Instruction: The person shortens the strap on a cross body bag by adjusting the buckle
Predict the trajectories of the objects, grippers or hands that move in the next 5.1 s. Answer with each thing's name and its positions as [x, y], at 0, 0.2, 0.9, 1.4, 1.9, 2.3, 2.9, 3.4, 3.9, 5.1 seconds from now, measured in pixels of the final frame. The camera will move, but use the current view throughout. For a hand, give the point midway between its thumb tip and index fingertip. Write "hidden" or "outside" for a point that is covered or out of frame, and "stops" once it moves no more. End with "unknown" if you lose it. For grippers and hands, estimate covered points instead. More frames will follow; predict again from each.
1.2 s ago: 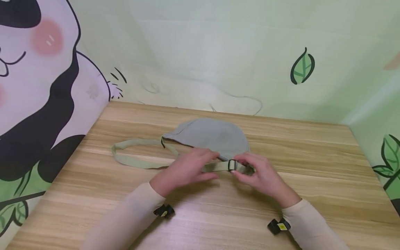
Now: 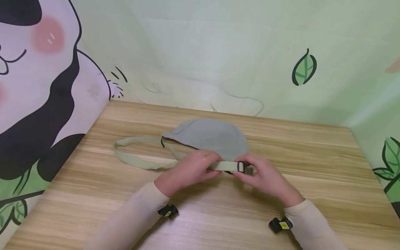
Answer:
grey crossbody bag with pale green strap: [211, 139] [211, 139] [215, 138] [217, 138] [220, 138] stops
left hand: [217, 165] [215, 165] [205, 162] [199, 161] [196, 161] [193, 159] [190, 161] [185, 162] [180, 161] [182, 165]
right hand: [229, 167] [231, 166] [241, 162] [246, 162] [253, 159] [258, 155] [266, 152] [276, 152] stops

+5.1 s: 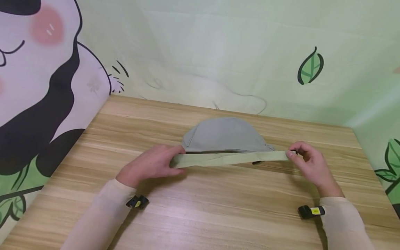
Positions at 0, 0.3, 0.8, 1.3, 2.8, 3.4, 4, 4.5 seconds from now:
right hand: [279, 150] [279, 150] [259, 163] [255, 174] [278, 151] [284, 149] [292, 147] [294, 146]

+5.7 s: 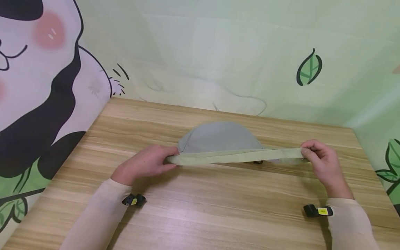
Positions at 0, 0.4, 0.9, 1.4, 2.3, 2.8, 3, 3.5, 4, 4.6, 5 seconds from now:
left hand: [178, 162] [176, 163] [174, 162] [172, 160] [169, 158] [167, 154] [166, 153] [163, 148] [161, 150] stops
right hand: [291, 148] [291, 149] [288, 149] [283, 152] [279, 158] [281, 160] [281, 160] [283, 157] [282, 158] [281, 162] [281, 163]

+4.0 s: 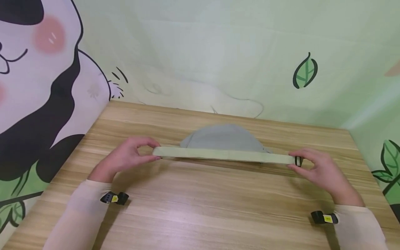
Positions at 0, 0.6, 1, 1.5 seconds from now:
right hand: [279, 159] [279, 164] [279, 164] [276, 169]

